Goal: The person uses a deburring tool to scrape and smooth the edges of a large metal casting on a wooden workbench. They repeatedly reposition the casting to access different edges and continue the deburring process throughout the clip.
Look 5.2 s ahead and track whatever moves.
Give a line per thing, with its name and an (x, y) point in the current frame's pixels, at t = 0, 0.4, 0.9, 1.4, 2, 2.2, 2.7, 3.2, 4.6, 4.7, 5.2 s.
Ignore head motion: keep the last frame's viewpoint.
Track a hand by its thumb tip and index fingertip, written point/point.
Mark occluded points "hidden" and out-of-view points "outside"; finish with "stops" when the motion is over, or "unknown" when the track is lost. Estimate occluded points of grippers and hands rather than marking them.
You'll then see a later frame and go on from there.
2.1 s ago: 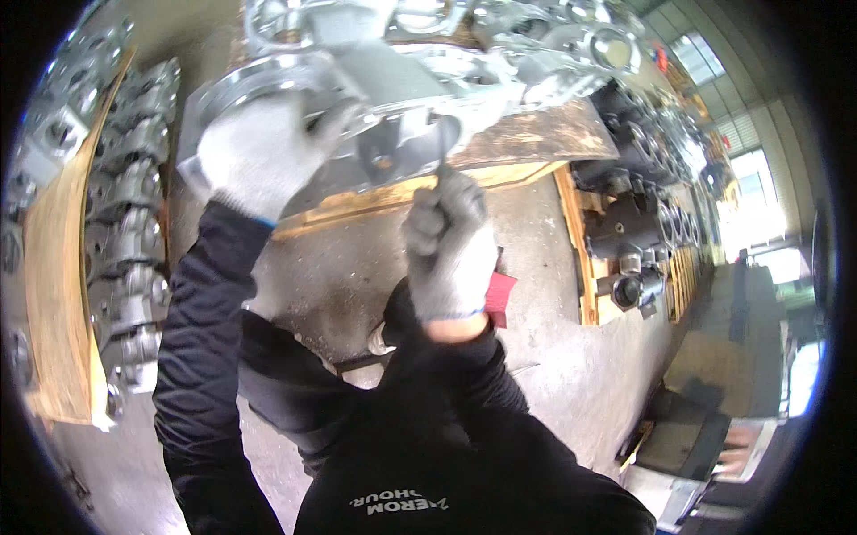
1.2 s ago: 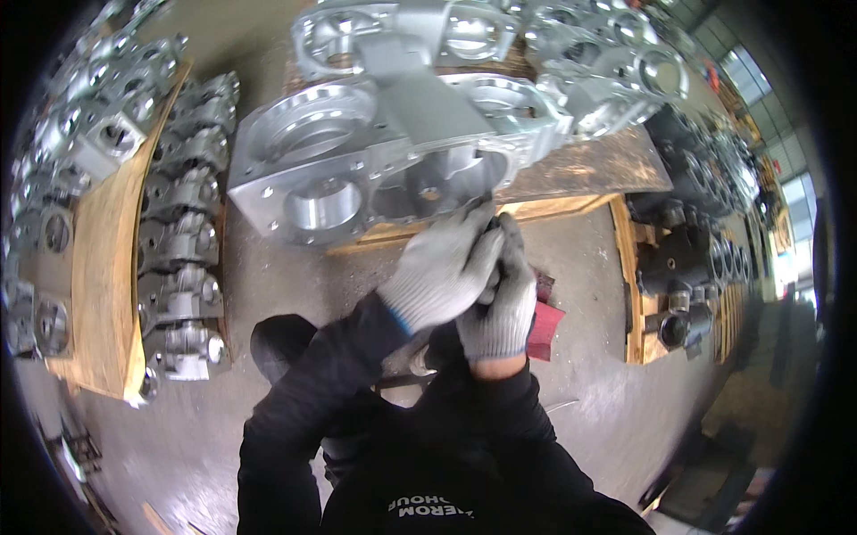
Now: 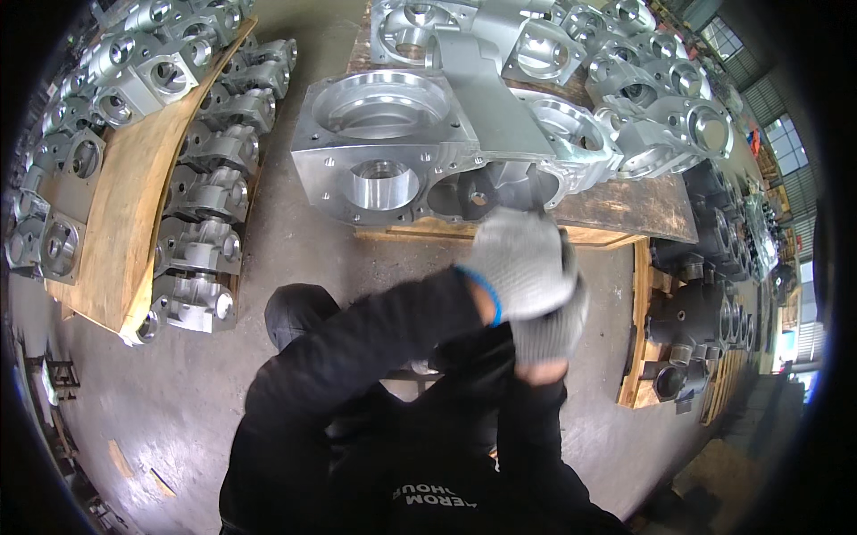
large silver metal casting: (471, 138) (471, 138) (482, 139) (505, 141) (484, 132) (480, 137) (468, 134) (460, 132) (474, 137) stops
metal file with green-black handle: (538, 203) (537, 204) (546, 211) (528, 201) (540, 213) (541, 185) (418, 245) (415, 213) (444, 226) (432, 199) (454, 222)
left hand: (555, 250)/(531, 246) (555, 238)/(537, 232) (480, 161)/(437, 132) (468, 141)/(439, 129) (472, 146)/(433, 130) (473, 149)/(437, 131) (416, 143)/(386, 117) (390, 123)/(362, 108) (435, 149)/(394, 128) (436, 151)/(395, 129) (440, 149)/(406, 115)
right hand: (549, 247)/(533, 220) (564, 234)/(538, 215) (564, 214)/(562, 214) (535, 211)/(537, 223) (532, 225)/(529, 222) (531, 222)/(529, 213) (427, 306)/(429, 270) (425, 218)/(397, 204) (449, 258)/(443, 232) (447, 245)/(439, 221) (455, 249)/(452, 227)

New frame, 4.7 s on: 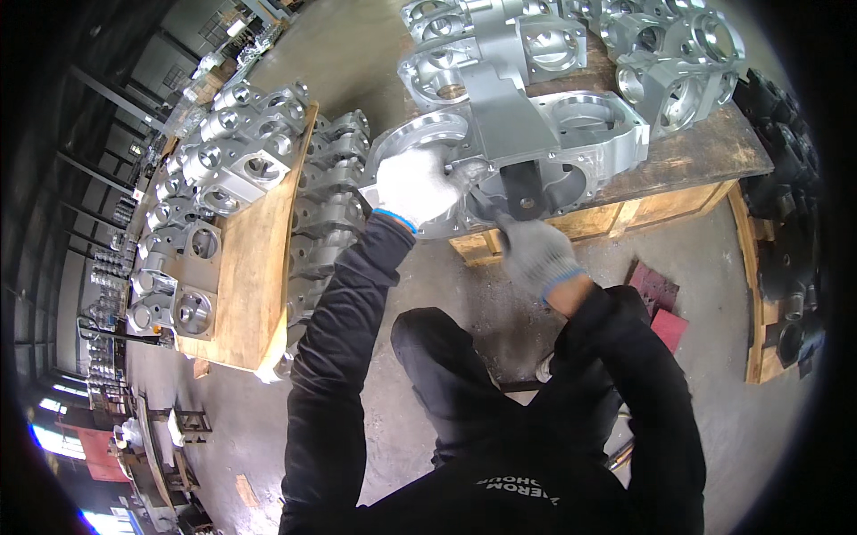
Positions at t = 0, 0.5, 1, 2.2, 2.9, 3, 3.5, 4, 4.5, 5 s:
metal file with green-black handle: (495, 211) (521, 225) (503, 214) (484, 220) (482, 193) (487, 197) (510, 211) (498, 224) (501, 225) (500, 215)
left hand: (480, 172)/(447, 165) (481, 170)/(450, 151) (480, 170)/(454, 136) (440, 161)/(416, 159) (454, 171)/(423, 158) (449, 173)/(422, 161) (478, 235)/(486, 228) (516, 243)/(509, 232) (514, 232)/(526, 251) (514, 231)/(536, 262)
right hand: (517, 246)/(508, 228) (527, 248)/(522, 230) (524, 233)/(516, 223) (493, 227)/(468, 228) (489, 211)/(470, 215) (497, 210)/(483, 207) (522, 220)/(509, 210) (514, 236)/(507, 227) (528, 242)/(520, 231) (524, 251)/(514, 236)

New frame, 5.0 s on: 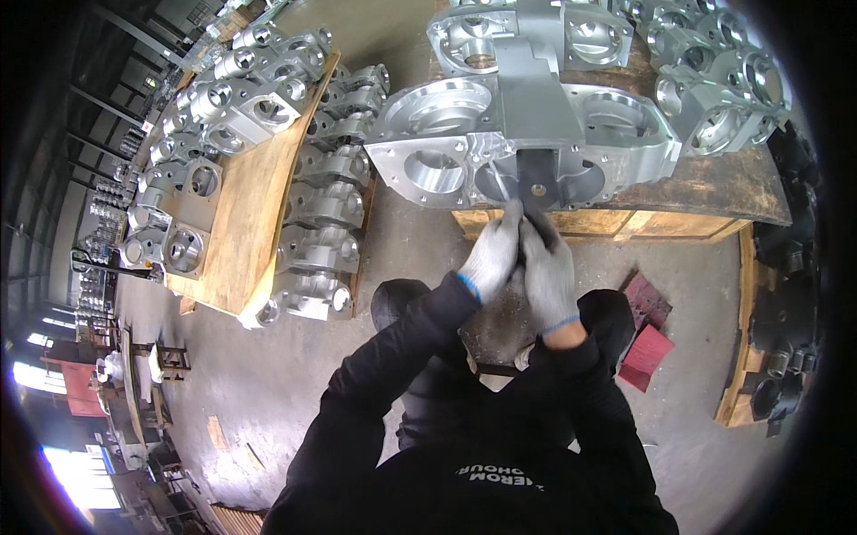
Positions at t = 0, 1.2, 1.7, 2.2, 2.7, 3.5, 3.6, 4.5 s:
large silver metal casting: (532, 134) (532, 134) (532, 131) (538, 134) (533, 128) (521, 117) (520, 119) (510, 117)
metal file with green-black handle: (509, 198) (525, 223) (521, 211) (508, 197) (523, 209) (496, 200) (499, 191) (512, 167)
left hand: (520, 217)/(537, 253) (528, 205)/(540, 230) (465, 128)/(448, 113) (453, 114)/(433, 143) (442, 109)/(427, 127) (407, 94)/(393, 111) (410, 95)/(395, 111) (410, 103)/(393, 113)
right hand: (527, 240)/(520, 222) (541, 233)/(535, 217) (531, 243)/(529, 215) (522, 223)/(513, 196) (519, 216)/(512, 226) (503, 217)/(489, 190) (501, 217)/(491, 196) (514, 203)/(501, 185)

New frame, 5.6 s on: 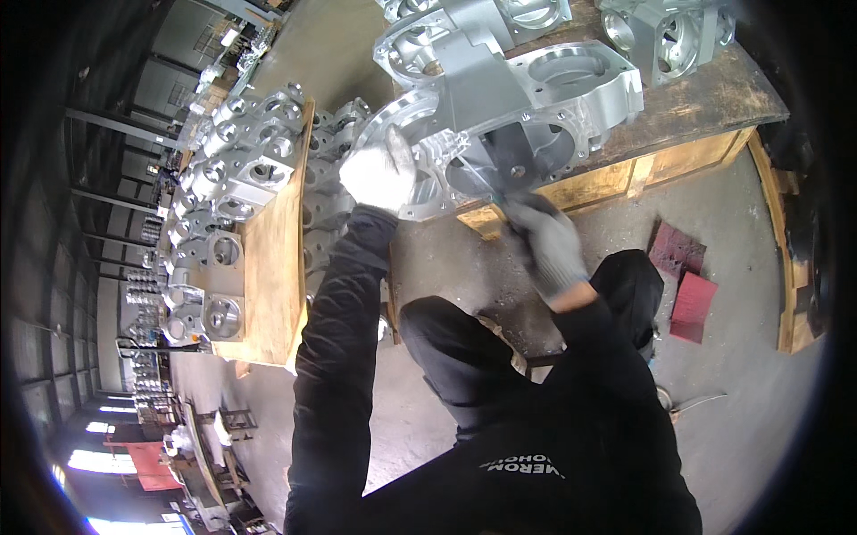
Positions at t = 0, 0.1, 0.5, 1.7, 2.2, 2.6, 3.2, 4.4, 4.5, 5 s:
large silver metal casting: (489, 123) (489, 122) (494, 117) (507, 112) (500, 113) (495, 110) (498, 111) (486, 115) (486, 115) (462, 109)
metal file with green-black handle: (495, 194) (488, 186) (520, 203) (535, 197) (492, 184) (601, 207) (499, 208) (679, 337) (672, 356) (657, 368)
left hand: (396, 129)/(391, 158) (398, 130)/(394, 159) (412, 129)/(406, 156) (417, 123)/(425, 129) (415, 125)/(413, 156) (411, 134)/(407, 131) (388, 161)/(387, 151) (352, 217)/(358, 207) (338, 210)/(331, 198) (309, 161)/(303, 145)
right hand: (516, 205)/(512, 203) (515, 204)/(510, 202) (524, 209)/(520, 203) (526, 214)/(521, 191) (496, 200)/(489, 193) (594, 274)/(601, 239) (509, 258)/(504, 225) (661, 351)/(672, 346) (653, 361)/(664, 361) (638, 377)/(652, 379)

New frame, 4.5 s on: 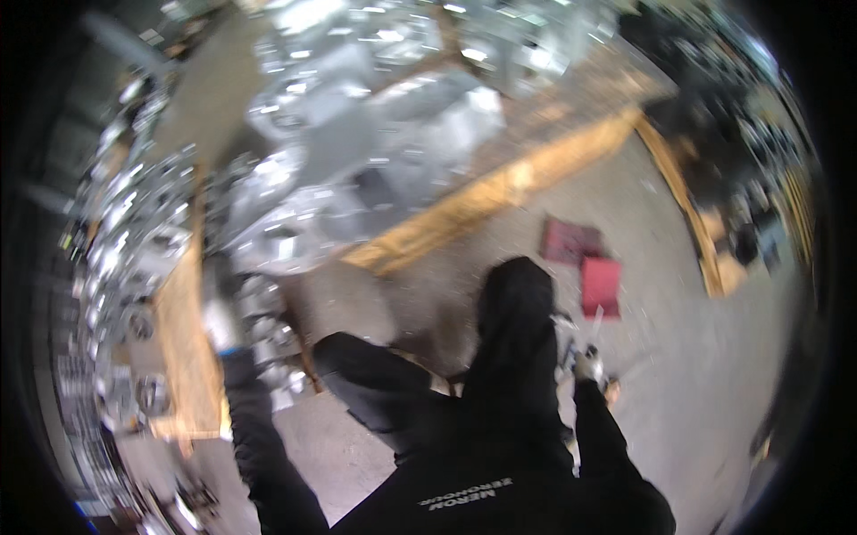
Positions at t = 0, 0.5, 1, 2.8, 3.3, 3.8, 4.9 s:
large silver metal casting: (351, 158) (334, 156) (344, 177) (301, 148) (319, 140) (398, 144) (393, 155)
metal file with green-black handle: (595, 337) (590, 343) (578, 325) stops
left hand: (231, 273)/(224, 262) (200, 227)/(193, 211) (200, 240)/(201, 223) (342, 202)/(314, 192) (352, 201)/(323, 192) (305, 213)/(297, 221) (335, 231)/(315, 227)
right hand: (576, 347)/(587, 344) (566, 365)/(581, 362) (551, 361)/(555, 356) unknown

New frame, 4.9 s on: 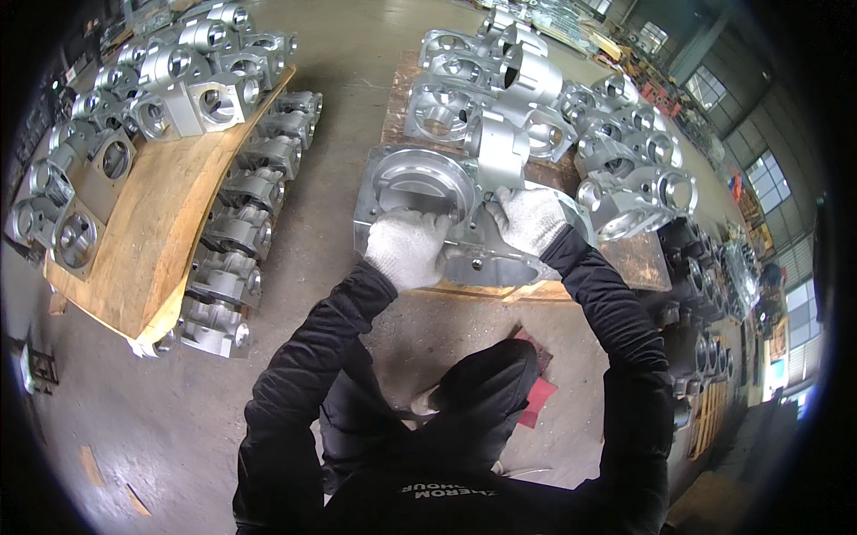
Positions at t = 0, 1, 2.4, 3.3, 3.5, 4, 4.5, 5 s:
small blue cylindrical object: hidden hidden hidden (604, 256) (598, 241) (649, 254) (641, 247) (621, 257)
left hand: (449, 247)/(435, 232) (436, 240)/(426, 223) stops
right hand: (493, 207)/(505, 200) (594, 266)/(593, 266) (522, 275)/(540, 272) (593, 258)/(610, 240) (591, 241)/(608, 225) (643, 244)/(645, 243) (635, 239)/(634, 239) (614, 250)/(613, 257)

